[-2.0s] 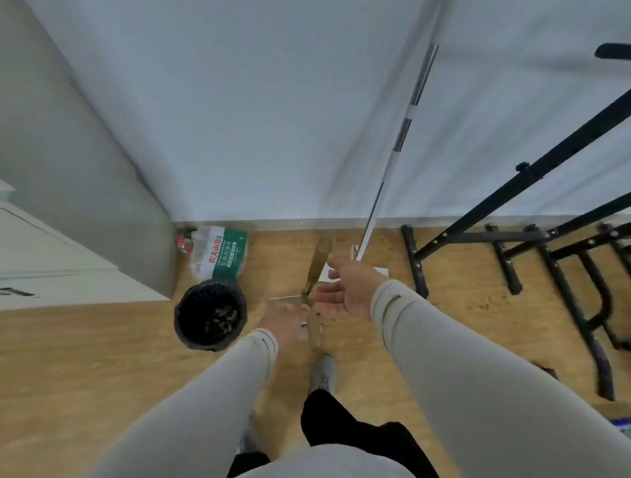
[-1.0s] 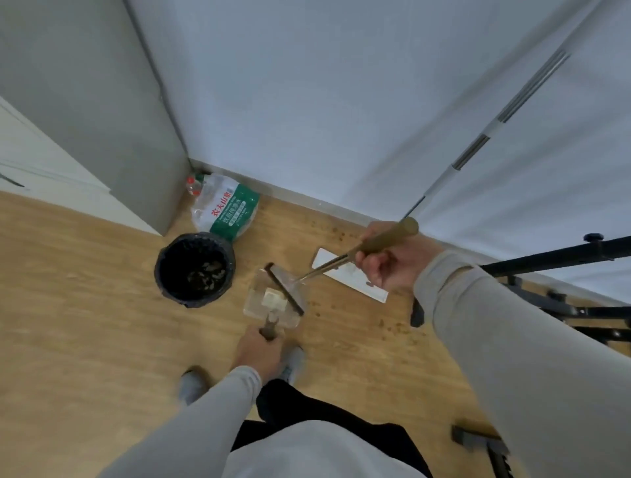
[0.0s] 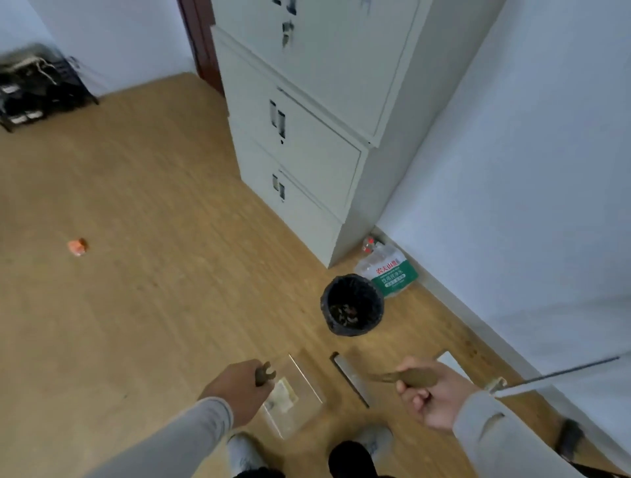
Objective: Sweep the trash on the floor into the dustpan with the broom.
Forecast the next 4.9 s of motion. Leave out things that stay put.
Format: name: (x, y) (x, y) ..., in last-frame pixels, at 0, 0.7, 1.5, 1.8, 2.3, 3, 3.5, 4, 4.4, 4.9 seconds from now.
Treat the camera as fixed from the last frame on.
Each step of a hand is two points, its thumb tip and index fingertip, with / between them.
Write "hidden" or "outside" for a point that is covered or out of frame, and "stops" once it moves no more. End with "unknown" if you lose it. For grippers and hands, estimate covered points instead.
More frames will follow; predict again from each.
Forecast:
broom with olive grip: (377, 377) (195, 240) (146, 116) (105, 76) (119, 57) (93, 28) (89, 15) (76, 8) (71, 21) (71, 6)
clear long-handled dustpan: (287, 397) (99, 298) (66, 127) (27, 88) (34, 38) (7, 21) (8, 14) (17, 3) (10, 12) (22, 20)
left hand: (272, 378)/(265, 386) (64, 291)/(63, 299) (26, 129)/(26, 137) outside (1, 36)/(1, 44) outside outside outside outside (15, 19)/(16, 25)
right hand: (395, 374)/(411, 379) (222, 277)/(226, 275) (172, 132)/(172, 139) (128, 91)/(129, 99) (132, 65)/(139, 74) (109, 33)/(106, 33) (100, 18)/(95, 18) (80, 15)/(76, 12) (82, 16)/(88, 26) (80, 1)/(86, 12)

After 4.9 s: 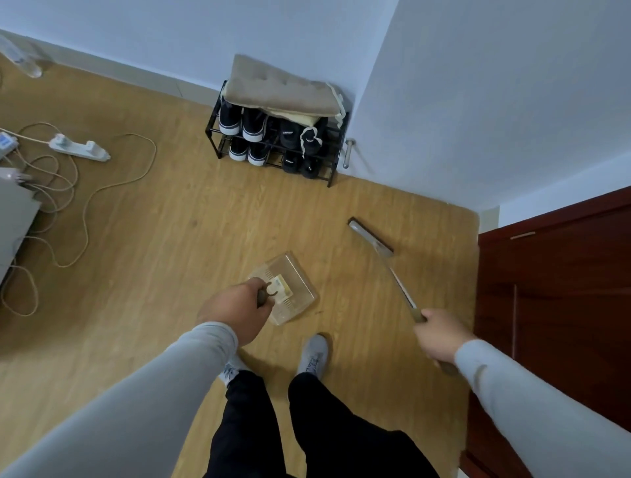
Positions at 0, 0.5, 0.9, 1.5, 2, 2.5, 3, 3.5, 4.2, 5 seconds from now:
broom with olive grip: (400, 285) (365, 312) (344, 316) (381, 308) (377, 308) (287, 328) (301, 257) (261, 257) (275, 254) (264, 266)
clear long-handled dustpan: (282, 289) (276, 289) (275, 289) (278, 288) (253, 291) (216, 303) (187, 288) (184, 255) (182, 257) (165, 280)
left hand: (270, 293)/(264, 290) (267, 290)/(258, 288) (264, 285)/(257, 283) (265, 285)/(258, 283) (243, 296)/(237, 295) (208, 317)/(202, 316) (159, 290)/(153, 294) (167, 262)/(160, 269) (164, 264)/(157, 272) (137, 301)/(131, 306)
right hand: (423, 329)/(413, 324) (430, 373)/(418, 340) (383, 361)/(374, 363) (411, 352)/(405, 354) (439, 366)/(428, 334) (325, 374)/(323, 377) (328, 302)/(329, 298) (286, 300)/(286, 295) (299, 293)/(302, 290) (287, 314)/(287, 316)

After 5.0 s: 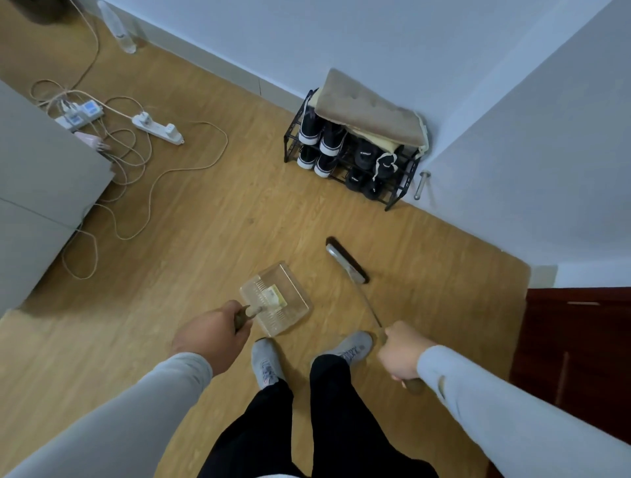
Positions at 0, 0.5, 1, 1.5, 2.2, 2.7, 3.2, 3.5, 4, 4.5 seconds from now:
broom with olive grip: (368, 304) (390, 291) (335, 280) (354, 263) (267, 181) (287, 205) (241, 221) (227, 225) (206, 239) (253, 193)
clear long-handled dustpan: (274, 299) (263, 290) (273, 266) (235, 281) (186, 233) (172, 219) (153, 221) (141, 222) (135, 222) (133, 220)
left hand: (249, 316)/(240, 319) (230, 299)/(222, 303) (257, 259)/(248, 260) (210, 275)/(204, 281) (152, 240)/(146, 246) (141, 218)/(134, 224) (128, 226)/(120, 233) (125, 222)/(119, 229) stops
right hand: (393, 361)/(386, 360) (435, 333)/(427, 308) (371, 322)/(363, 312) (401, 309)/(394, 279) (294, 209)/(293, 204) (337, 230)/(329, 216) (257, 259)/(261, 253) (271, 247)/(276, 227) (246, 261)/(245, 253) (273, 226)/(277, 222)

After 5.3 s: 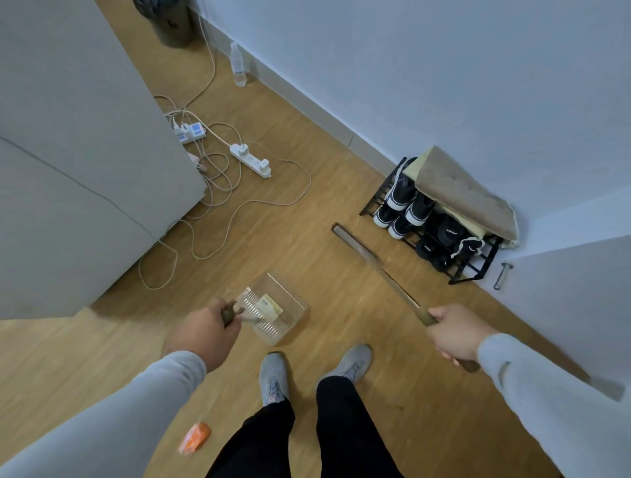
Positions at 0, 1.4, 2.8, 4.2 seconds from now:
broom with olive grip: (397, 286) (300, 374) outside outside
clear long-handled dustpan: (270, 307) outside outside outside
orange wrapper: (195, 438) (195, 438) (195, 438) outside
left hand: (238, 313)/(230, 319) outside outside outside
right hand: (437, 335)/(418, 321) (323, 404)/(325, 419) outside outside

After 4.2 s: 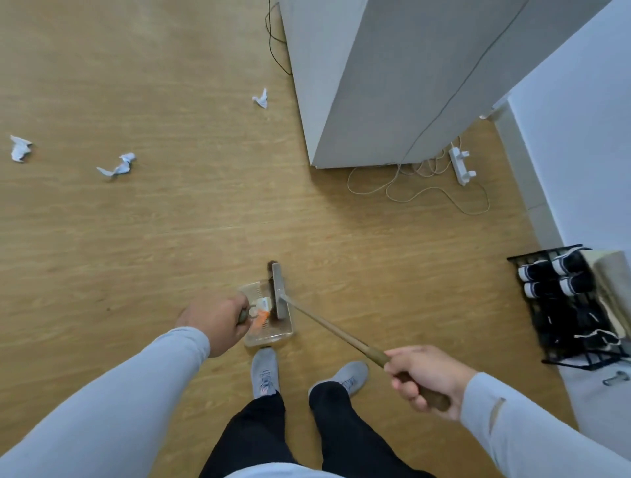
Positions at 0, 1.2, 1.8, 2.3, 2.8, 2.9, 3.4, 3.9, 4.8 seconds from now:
broom with olive grip: (337, 331) (312, 83) (261, 10) outside outside outside outside outside (9, 28)
clear long-handled dustpan: (264, 311) (215, 103) (178, 10) outside outside outside outside outside outside
orange wrapper: (260, 319) (215, 111) (179, 17) outside outside outside outside outside outside
small crumpled white paper: (260, 99) (260, 99) (260, 99) (260, 99) outside outside outside (101, 1) outside
left hand: (251, 314)/(243, 309) (166, 87)/(154, 92) outside/(139, 7) outside outside outside outside outside/(43, 5) outside
right hand: (391, 372)/(384, 354) (343, 111)/(337, 105) (279, 23)/(281, 33) outside outside outside/(282, 1) outside outside (55, 31)/(54, 43)

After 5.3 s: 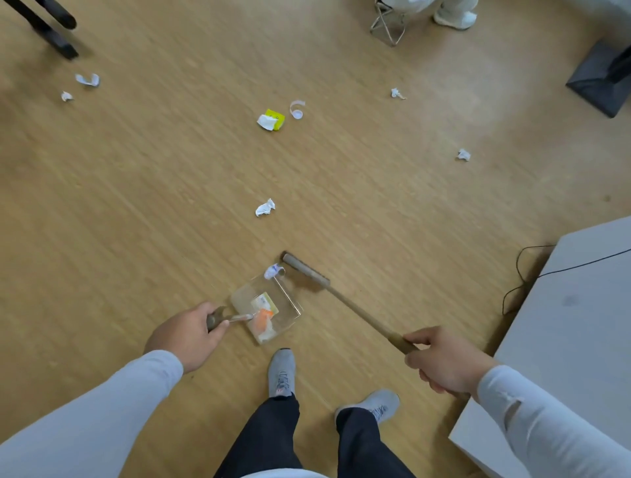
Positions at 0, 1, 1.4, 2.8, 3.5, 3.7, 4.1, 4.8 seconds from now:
broom with olive grip: (366, 316) (324, 302) (328, 299) (338, 303) (349, 214) (353, 180) (299, 160) (335, 172)
clear long-handled dustpan: (264, 306) (236, 316) (228, 318) (225, 319) (243, 247) (248, 215) (230, 194) (238, 168)
orange wrapper: (262, 319) (234, 329) (225, 333) (221, 334) (245, 260) (250, 227) (234, 202) (239, 180)
small crumpled white paper: (266, 334) (250, 347) (249, 349) (248, 348) (258, 294) (254, 277) (248, 266) hidden
twisted white paper strip: (273, 271) (246, 278) (234, 285) (217, 318) (237, 246) (242, 214) (224, 192) (236, 166)
crumpled white paper: (265, 208) (265, 208) (265, 208) (265, 208) (265, 208) (265, 208) (265, 208) (254, 175)
left hand: (224, 317)/(217, 320) (201, 316)/(191, 315) (199, 312)/(190, 310) (197, 316)/(188, 318) (201, 246)/(190, 252) (207, 213)/(198, 218) (188, 197)/(179, 205) (199, 169)/(192, 178)
right hand: (412, 358)/(401, 340) (378, 319)/(367, 323) (382, 320)/(369, 303) (396, 322)/(383, 310) (389, 245)/(385, 245) (387, 210)/(381, 211) (325, 190)/(317, 195) (372, 198)/(368, 199)

